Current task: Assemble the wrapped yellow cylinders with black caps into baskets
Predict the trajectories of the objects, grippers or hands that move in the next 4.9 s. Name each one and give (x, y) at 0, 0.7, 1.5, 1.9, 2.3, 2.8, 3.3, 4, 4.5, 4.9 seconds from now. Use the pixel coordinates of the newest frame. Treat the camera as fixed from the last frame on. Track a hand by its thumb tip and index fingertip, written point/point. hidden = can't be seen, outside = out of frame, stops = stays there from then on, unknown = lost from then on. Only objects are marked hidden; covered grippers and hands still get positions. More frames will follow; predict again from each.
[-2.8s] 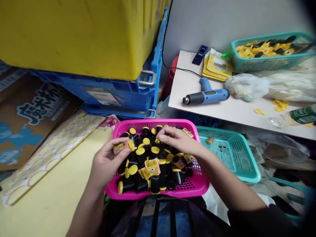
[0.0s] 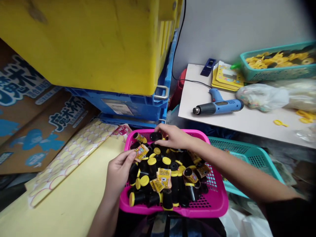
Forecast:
black bottle with yellow cap: (157, 137) (165, 151) (162, 164) (160, 166) (154, 167) (160, 177) (154, 161) (149, 160) (135, 146) (135, 145)
yellow printed label sleeve: (140, 153) (156, 156) (159, 165) (156, 167) (151, 168) (158, 179) (150, 162) (147, 161) (135, 147) (136, 145)
yellow printed label sleeve: hidden hidden hidden hidden hidden hidden hidden hidden (164, 175) (170, 167)
left hand: (135, 152)/(137, 152) (151, 154)/(153, 150) (168, 171)/(164, 157) (167, 174)/(163, 161) (155, 173)/(156, 159) (153, 179)/(158, 174) (159, 163)/(154, 152) (155, 160)/(151, 150) (139, 145)/(135, 137) (164, 167)/(161, 157)
right hand: (157, 144)/(153, 135) (165, 162)/(165, 148) (171, 160)/(156, 156) (168, 165)/(159, 158) (162, 179)/(158, 155) (164, 184)/(161, 163) (165, 155)/(156, 148) (157, 162)/(157, 157) (164, 168)/(165, 165) (177, 173)/(175, 176)

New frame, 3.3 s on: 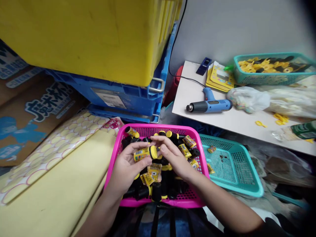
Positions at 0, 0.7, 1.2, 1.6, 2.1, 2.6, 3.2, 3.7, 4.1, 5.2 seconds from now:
black bottle with yellow cap: (146, 155) (141, 154) (127, 140) stops
yellow printed label sleeve: (142, 155) (138, 155) (126, 141) (128, 138) stops
yellow printed label sleeve: hidden hidden (154, 169) (160, 161) (167, 141) (154, 153) (137, 146) (136, 149) (143, 153) (163, 169)
black bottle with yellow cap: hidden hidden hidden hidden hidden hidden hidden (156, 135) (156, 148) (165, 168)
left hand: (151, 157)/(146, 146) (147, 154)/(143, 144) (131, 139)/(127, 131) (155, 161)/(153, 151) (159, 158)/(152, 161) (152, 154)/(147, 147) (133, 146)/(133, 143) (131, 147)/(133, 145) (140, 149)/(141, 146) (176, 174)/(174, 158)
right hand: (157, 149)/(148, 142) (149, 156)/(149, 151) (155, 162)/(156, 159) (168, 166)/(165, 169) (170, 148)/(173, 151) (159, 149)/(161, 152) (154, 137)/(153, 136) (159, 142)/(155, 133) (160, 152)/(157, 144) (166, 138)/(164, 136)

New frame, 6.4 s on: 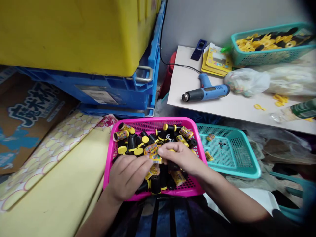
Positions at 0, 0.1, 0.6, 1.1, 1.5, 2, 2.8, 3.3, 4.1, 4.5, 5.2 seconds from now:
yellow printed label sleeve: (154, 153) (152, 149) (162, 145) (153, 151) (153, 149) (142, 148) (145, 148) (145, 150) (136, 143) (131, 140) (121, 134)
black bottle with yellow cap: hidden hidden hidden hidden hidden (165, 134) (158, 144) (149, 149) (139, 143) (133, 139) (122, 134)
yellow printed label sleeve: hidden hidden hidden (156, 166) (156, 166) (156, 166) (156, 166) (156, 166) (156, 166) (154, 164) (139, 148)
left hand: (145, 166)/(151, 163) (149, 167)/(151, 164) (149, 154)/(144, 142) (148, 167)/(151, 134) (155, 157)/(150, 133) (142, 146)/(140, 142) (141, 145)/(144, 138) (154, 155)/(150, 144) (133, 142)/(136, 136) (126, 138)/(128, 130) (141, 149)/(135, 146)
right hand: (158, 149)/(162, 165) (155, 151)/(160, 159) (162, 144)/(169, 150) (154, 157)/(152, 154) (145, 154)/(159, 152) (167, 137)/(162, 129) (161, 139)/(160, 139) (159, 146)/(152, 140) (155, 147)/(160, 149) (160, 162)/(166, 164) (155, 132)/(157, 133)

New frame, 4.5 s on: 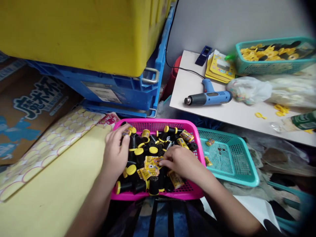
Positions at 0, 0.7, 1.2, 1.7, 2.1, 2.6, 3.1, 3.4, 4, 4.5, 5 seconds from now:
yellow printed label sleeve: (133, 139) (123, 132) (123, 132) (123, 132) (123, 132) (123, 132) (123, 132) (123, 132) hidden hidden hidden
black bottle with yellow cap: (135, 138) (124, 132) (124, 132) (124, 132) (124, 132) (124, 132) (124, 132) (124, 132) hidden hidden hidden
yellow printed label sleeve: (154, 165) (141, 147) (134, 148) (139, 148) (139, 146) (141, 149) (141, 152) (141, 152) (128, 134) stops
black bottle with yellow cap: hidden hidden (156, 133) (151, 142) (150, 140) (149, 147) (145, 152) (145, 152) (128, 133) stops
yellow printed label sleeve: hidden hidden hidden hidden hidden hidden hidden hidden (153, 160) (153, 155) (148, 149)
left hand: (128, 137)/(131, 129) (143, 148)/(137, 145) (132, 146)/(132, 144) (138, 144)/(139, 141) (139, 141)/(140, 136) (149, 153)/(146, 143) (150, 157)/(144, 146) (152, 155)/(145, 144) (137, 149)/(137, 150) (148, 151)/(142, 143) (149, 154)/(142, 140)
right hand: (160, 162)/(166, 166) (158, 133)/(159, 134) (154, 136)/(152, 131) (153, 145)/(150, 136) (151, 143)/(152, 135) (155, 143)/(145, 136) (153, 150)/(138, 143) (152, 150)/(141, 144) (162, 160)/(157, 157) (158, 155)/(157, 157) (151, 152)/(151, 145)

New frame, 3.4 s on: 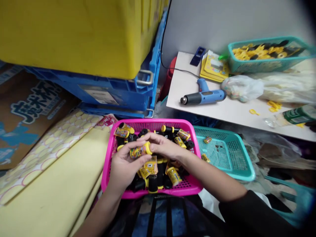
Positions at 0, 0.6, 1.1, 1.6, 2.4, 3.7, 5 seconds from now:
yellow printed label sleeve: (138, 151) (125, 134) (125, 134) (125, 134) hidden hidden hidden
black bottle with yellow cap: (141, 151) (125, 134) (125, 134) (125, 134) hidden hidden hidden
yellow printed label sleeve: hidden (150, 159) (149, 154) (144, 148) (128, 143) (139, 145) (129, 137)
black bottle with yellow cap: hidden hidden hidden hidden hidden (148, 136) (130, 137)
left hand: (148, 154)/(142, 143) (134, 148)/(135, 149) (145, 150)/(139, 143) (146, 153)/(139, 140) (125, 142)/(125, 141) (138, 145)/(138, 140) (129, 138)/(129, 129)
right hand: (148, 148)/(138, 144) (159, 158)/(154, 156) (154, 153)/(153, 156) (147, 151)/(147, 145) (149, 133)/(142, 127) (147, 141)/(149, 137) (150, 163)/(155, 159)

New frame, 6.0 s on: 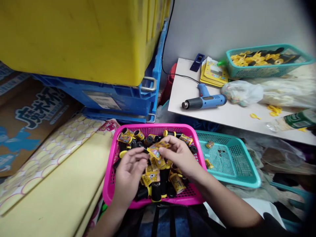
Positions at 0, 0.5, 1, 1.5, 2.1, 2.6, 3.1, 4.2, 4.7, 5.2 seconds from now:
yellow printed label sleeve: (157, 151) (150, 156) (138, 148) (138, 152) (142, 154) (140, 155) (137, 154) hidden hidden hidden
black bottle with yellow cap: hidden hidden hidden (166, 132) (154, 148) (145, 153) (140, 153) hidden hidden hidden
yellow printed label sleeve: hidden hidden (159, 160) (159, 160) (159, 160) (159, 160) (159, 160) (154, 162) (155, 146) (154, 143)
left hand: (148, 158)/(143, 149) (150, 153)/(145, 145) (133, 146)/(133, 145) (132, 149)/(133, 148) (138, 150)/(140, 146) (147, 155)/(143, 147) (144, 153)/(141, 145) (151, 157)/(148, 145) (154, 154)/(144, 137) (156, 143)/(147, 134)
right hand: (155, 151)/(158, 150) (150, 146)/(155, 157) (168, 135)/(164, 133) (165, 135)/(163, 129) (156, 146)/(154, 144) (150, 149)/(145, 146) (151, 146)/(152, 144) (158, 153)/(157, 157) (161, 142)/(163, 146) (158, 134)/(157, 129)

